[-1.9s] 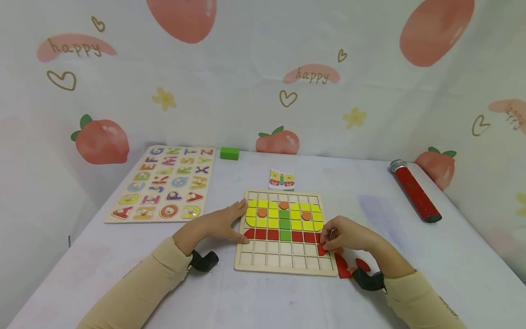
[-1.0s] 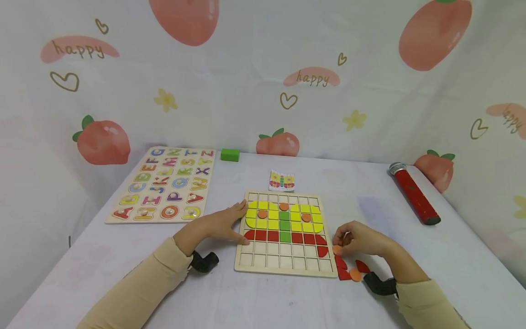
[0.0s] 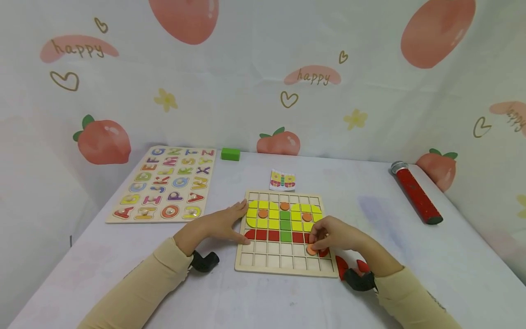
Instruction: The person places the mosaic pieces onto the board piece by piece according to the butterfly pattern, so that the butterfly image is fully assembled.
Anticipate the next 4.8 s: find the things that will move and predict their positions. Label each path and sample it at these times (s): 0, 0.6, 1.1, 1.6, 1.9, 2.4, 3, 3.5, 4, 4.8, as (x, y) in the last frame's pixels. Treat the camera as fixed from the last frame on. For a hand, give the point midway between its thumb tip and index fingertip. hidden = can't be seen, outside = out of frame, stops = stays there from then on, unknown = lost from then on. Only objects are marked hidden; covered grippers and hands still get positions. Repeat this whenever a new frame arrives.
red quarter-circle mosaic piece: (363, 266) (363, 266) (364, 267) (363, 264) (354, 253) (331, 244) (306, 243) (298, 248) stops
right hand: (309, 248) (322, 250) (355, 265) (358, 267) (347, 259) (327, 245) (301, 242) (297, 246) (299, 250) (305, 247)

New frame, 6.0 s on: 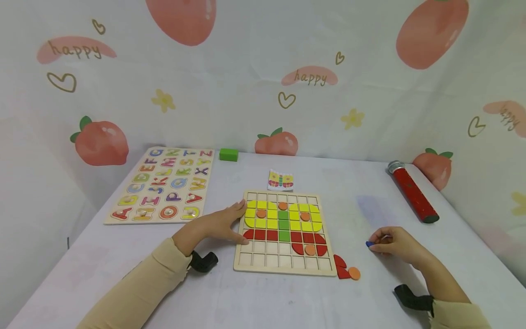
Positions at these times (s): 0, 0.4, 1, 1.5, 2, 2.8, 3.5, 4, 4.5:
blue semicircle mosaic piece: (370, 244) (362, 242) (317, 234) (289, 241) (285, 245) stops
right hand: (370, 248) (362, 245) (316, 235) (290, 241) (284, 246) (284, 249) (279, 251) (281, 248) (312, 247)

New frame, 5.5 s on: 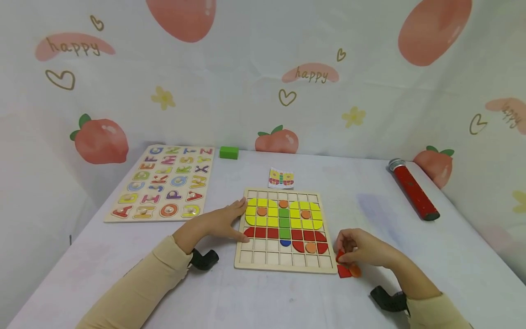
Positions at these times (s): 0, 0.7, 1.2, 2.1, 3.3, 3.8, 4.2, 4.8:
red quarter-circle mosaic piece: (340, 255) (291, 242) (273, 242) stops
orange round mosaic piece: (355, 271) (355, 271) (355, 271) (355, 271) (355, 271) (355, 270) (356, 270) (330, 241)
right hand: (335, 258) (290, 242) (273, 241) (268, 245) (334, 253) (352, 271) (351, 271) (326, 242)

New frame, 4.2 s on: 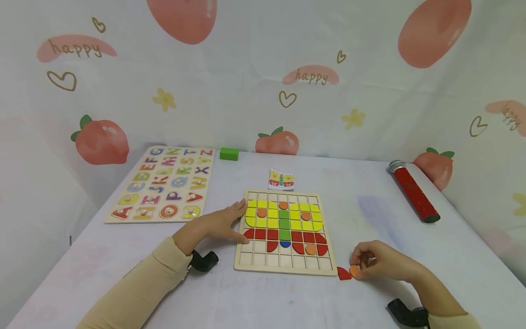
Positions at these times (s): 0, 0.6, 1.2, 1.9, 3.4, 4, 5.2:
orange round mosaic piece: (356, 271) (330, 243) (283, 235) (260, 245) stops
red quarter-circle mosaic piece: (344, 274) (344, 274) hidden hidden (345, 274) (343, 272) (331, 254)
right hand: (351, 272) (326, 244) (280, 236) (257, 242) (337, 269) (337, 275) (326, 262)

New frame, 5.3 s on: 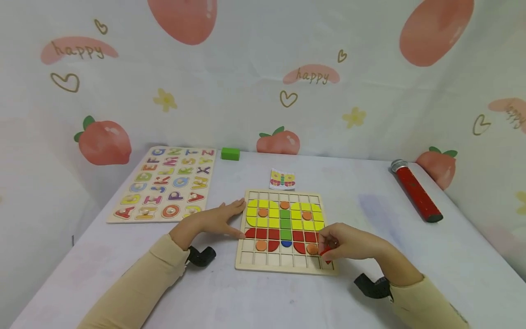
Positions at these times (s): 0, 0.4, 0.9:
red quarter-circle mosaic piece: (325, 251) (291, 240) (250, 234)
right hand: (320, 259) (284, 247) (250, 241)

